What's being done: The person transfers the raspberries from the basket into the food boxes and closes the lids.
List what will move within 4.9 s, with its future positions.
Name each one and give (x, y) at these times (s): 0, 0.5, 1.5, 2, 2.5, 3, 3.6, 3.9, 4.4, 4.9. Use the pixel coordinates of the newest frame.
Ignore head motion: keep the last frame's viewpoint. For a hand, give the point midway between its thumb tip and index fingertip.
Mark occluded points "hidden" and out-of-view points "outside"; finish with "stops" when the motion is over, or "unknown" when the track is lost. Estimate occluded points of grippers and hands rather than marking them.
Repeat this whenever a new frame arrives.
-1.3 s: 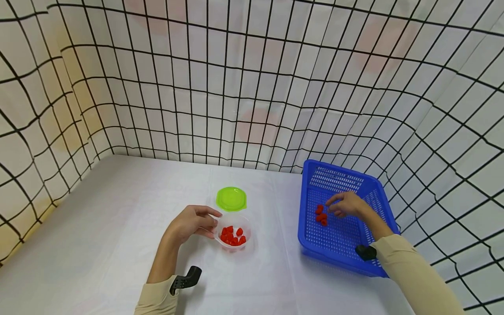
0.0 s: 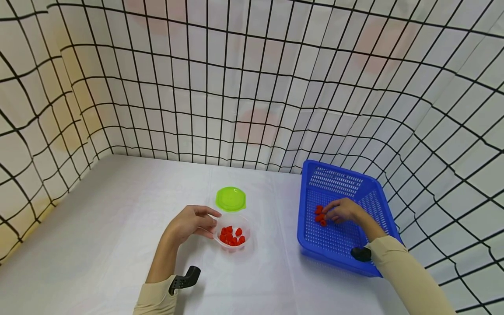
red raspberry: (323, 216) (323, 216) (318, 196) (303, 188) (278, 188) (260, 193) (241, 211) (237, 216) stops
right hand: (328, 216) (328, 215) (321, 195) (307, 189) (283, 187) (263, 193) (244, 209) (240, 215) stops

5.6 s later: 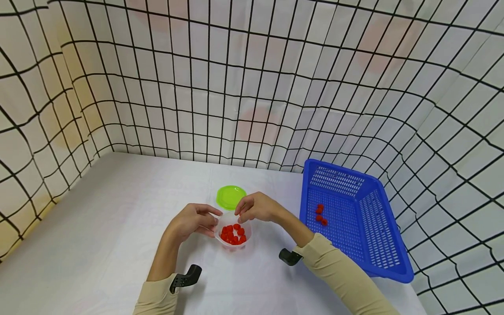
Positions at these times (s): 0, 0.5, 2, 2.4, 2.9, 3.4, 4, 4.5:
right hand: (240, 217) (250, 199) (326, 201) (332, 208) (329, 214) (328, 219) stops

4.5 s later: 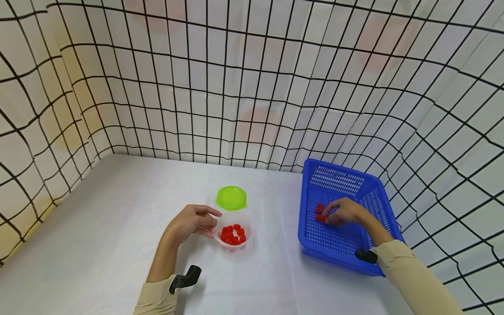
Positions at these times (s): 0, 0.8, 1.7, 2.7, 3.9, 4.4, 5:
red raspberry: (324, 219) (317, 200) (268, 199) (237, 221) (234, 227) stops
right hand: (329, 219) (320, 201) (272, 200) (240, 221) (238, 226) stops

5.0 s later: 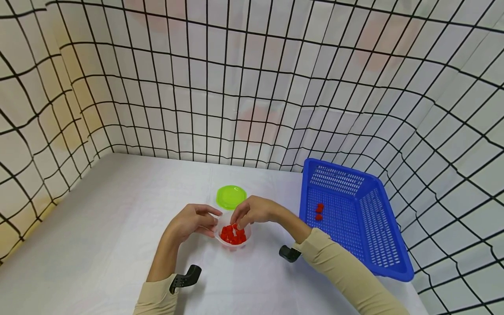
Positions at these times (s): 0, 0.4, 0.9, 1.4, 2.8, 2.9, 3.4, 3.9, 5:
right hand: (238, 225) (245, 207) (277, 186) (309, 188) (323, 215) (323, 215) (323, 216) (324, 217) (325, 213)

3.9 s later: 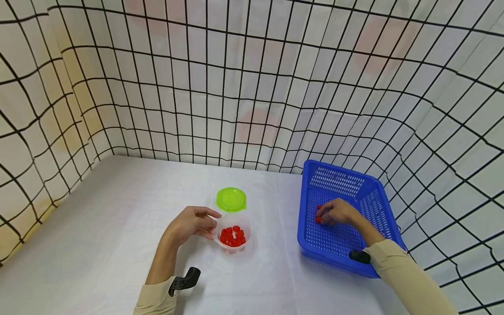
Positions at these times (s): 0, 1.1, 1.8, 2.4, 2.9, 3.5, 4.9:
red raspberry: (318, 220) (318, 215) (312, 199) (300, 191) (278, 191) (247, 208) (235, 220)
right hand: (323, 219) (324, 215) (317, 200) (305, 192) (282, 192) (251, 209) (239, 219)

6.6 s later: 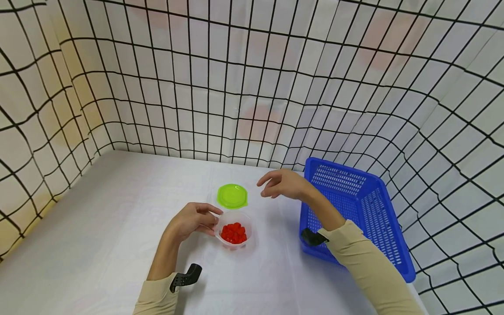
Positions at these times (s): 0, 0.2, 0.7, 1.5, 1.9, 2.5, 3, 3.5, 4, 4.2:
right hand: (263, 190) (276, 184) (309, 178) (326, 193) (328, 200) (329, 204) (328, 206) (328, 203) (325, 199) (323, 198)

